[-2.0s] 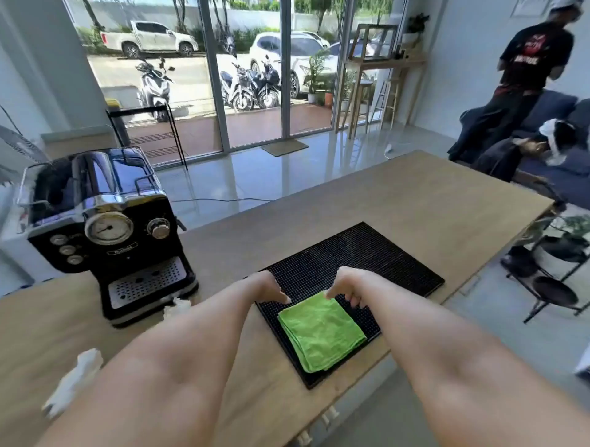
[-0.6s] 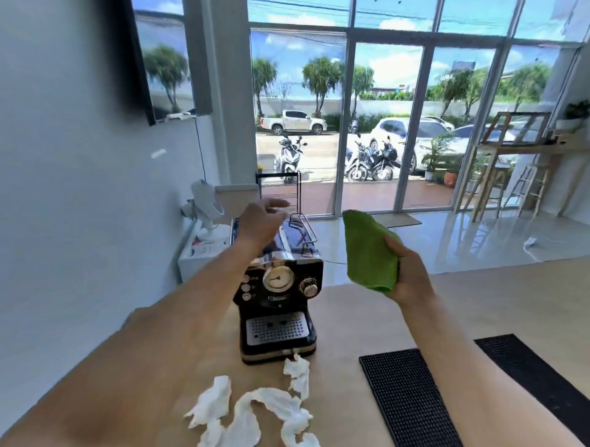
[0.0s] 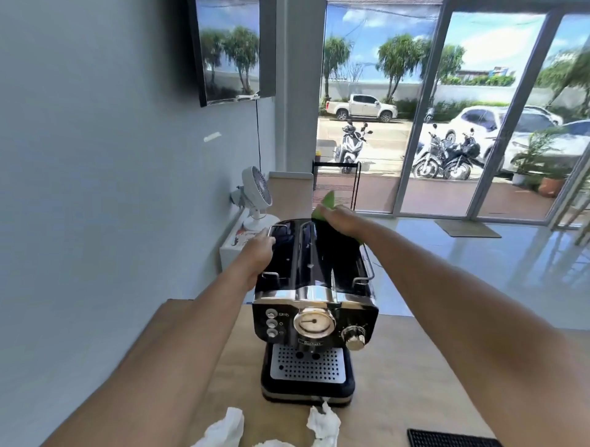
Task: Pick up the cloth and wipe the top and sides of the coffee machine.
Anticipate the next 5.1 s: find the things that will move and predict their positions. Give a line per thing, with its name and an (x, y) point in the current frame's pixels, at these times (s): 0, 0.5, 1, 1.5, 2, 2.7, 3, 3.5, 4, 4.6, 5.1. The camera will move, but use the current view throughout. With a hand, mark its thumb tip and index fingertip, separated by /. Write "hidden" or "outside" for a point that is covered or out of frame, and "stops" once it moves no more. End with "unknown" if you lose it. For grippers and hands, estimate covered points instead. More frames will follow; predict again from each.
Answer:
green cloth: (324, 205) (315, 227) (304, 258) (336, 242) (312, 230) (304, 245) (304, 244) (310, 257) (321, 280) (332, 218) (293, 220)
left hand: (271, 242)/(277, 241) (269, 236)/(279, 244) (263, 241)/(278, 247) (263, 241)/(278, 247) (265, 239)/(278, 242) (266, 234)/(268, 233) (266, 234)/(270, 234) (266, 235)/(269, 240) (267, 232)/(274, 238) stops
right hand: (317, 203)/(318, 226) (291, 233)/(291, 226) (285, 270)/(284, 280) (335, 196)/(333, 215) (303, 231)/(303, 226) (275, 254)/(267, 243) (292, 247)/(285, 239) (287, 260)/(284, 246) (291, 307)/(288, 287) (337, 200)/(329, 193) (288, 213)/(300, 225)

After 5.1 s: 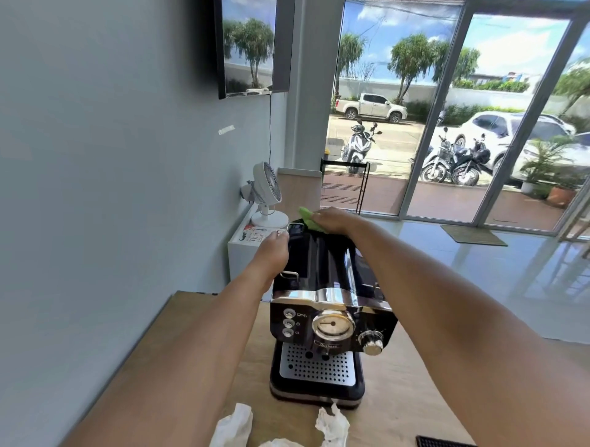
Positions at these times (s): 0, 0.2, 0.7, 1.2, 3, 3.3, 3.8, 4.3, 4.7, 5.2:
green cloth: (311, 219) (295, 218) (379, 232) (315, 264) (384, 224) (349, 234) (333, 238) (325, 238) (348, 230) (386, 241)
left hand: (283, 233)/(291, 239) (285, 234)/(292, 239) (281, 234)/(290, 238) (287, 235)/(296, 242) (288, 239)/(285, 244) (297, 233)/(286, 237) (296, 230)/(284, 235) (294, 228)/(286, 235) (290, 230)/(285, 232) (291, 226)/(280, 232)
right hand: (307, 213)/(317, 225) (302, 219)/(307, 222) (339, 227)/(337, 226) (315, 268)/(315, 251) (384, 204)/(377, 193) (319, 239)/(316, 226) (314, 245)/(306, 232) (316, 241)/(313, 228) (340, 219)/(341, 232) (390, 229)/(376, 225)

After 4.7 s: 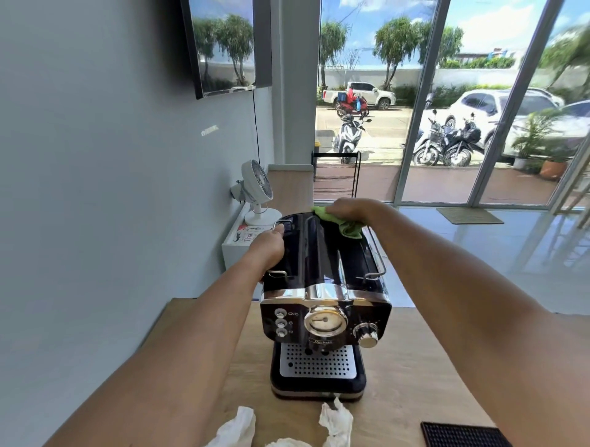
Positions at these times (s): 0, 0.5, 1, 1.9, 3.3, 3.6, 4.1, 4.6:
green cloth: (339, 221) (378, 229) (383, 291) (365, 332) (318, 291) (281, 305) (325, 303) (422, 279)
left hand: (279, 226)/(275, 228) (281, 222)/(271, 229) (281, 221)/(271, 236) (281, 228)/(273, 240) (286, 221)/(279, 243) (282, 217)/(270, 236) (281, 221)/(265, 234) (282, 216)/(270, 234)
right hand: (331, 211)/(332, 223) (381, 216)/(368, 214) (389, 286)/(372, 269) (366, 299)/(350, 277) (336, 304)/(320, 289) (287, 329)/(272, 316) (341, 313)/(321, 303) (439, 278)/(413, 259)

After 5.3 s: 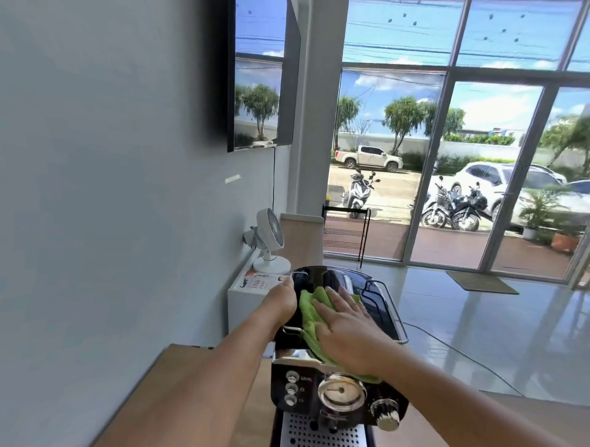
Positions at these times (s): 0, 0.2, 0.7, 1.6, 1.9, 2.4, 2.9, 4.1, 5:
green cloth: (321, 324) (315, 299) (306, 277) (357, 277) (368, 280) (408, 342) (351, 280) (343, 297) (339, 324)
right hand: (314, 318)/(312, 292) (317, 297)/(318, 275) (288, 273)/(294, 279) (342, 268)/(339, 274) (375, 274)/(360, 293) (412, 324)/(391, 336) (337, 257)/(343, 266) (330, 299)/(334, 275) (335, 322)/(326, 297)

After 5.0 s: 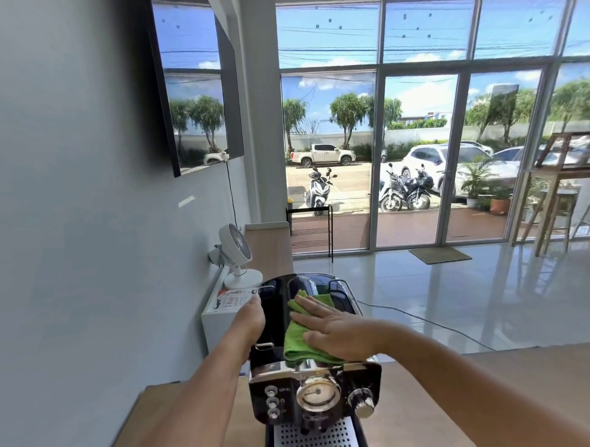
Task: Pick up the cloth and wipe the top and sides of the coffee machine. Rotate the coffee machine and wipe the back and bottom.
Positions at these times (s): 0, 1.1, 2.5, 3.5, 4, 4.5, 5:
green cloth: (306, 332) (287, 339) (387, 338) (355, 430) (438, 378) (364, 315) (358, 372)
black espresso coffee machine: (313, 369) (309, 376) (300, 396) (302, 394) (308, 393) (319, 388) (323, 383)
left hand: (254, 293)/(253, 300) (251, 291)/(251, 303) (270, 296)/(269, 298) (310, 284)/(294, 296) (355, 299)/(328, 281) (338, 299)/(328, 277) (342, 303)/(335, 279)
right hand: (302, 331)/(291, 308) (284, 347)/(266, 331) (361, 312)/(354, 319) (335, 352)/(321, 368) (446, 342)/(413, 344) (365, 301)/(354, 290) (359, 347)/(340, 351)

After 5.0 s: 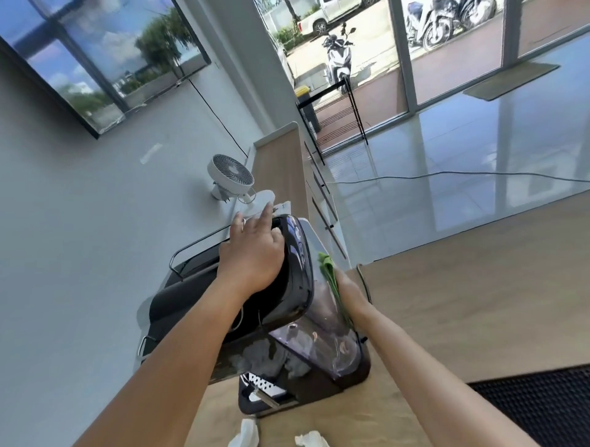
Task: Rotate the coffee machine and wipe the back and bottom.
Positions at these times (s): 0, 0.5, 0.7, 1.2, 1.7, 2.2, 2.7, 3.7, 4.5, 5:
green cloth: (332, 284) (330, 270) (332, 289) (333, 290) (332, 276) (315, 230) (315, 232) (356, 306) (298, 321) (331, 298)
left hand: (271, 228)/(267, 198) (275, 225)/(275, 206) stops
right hand: (329, 259)/(310, 267) (331, 259)/(319, 272) (332, 272)/(326, 259) (333, 272)/(326, 261) (331, 267)/(321, 253) (298, 229)/(289, 238) (310, 232)/(291, 235) (360, 302)/(341, 293) (304, 326)/(329, 290) (342, 298)/(331, 273)

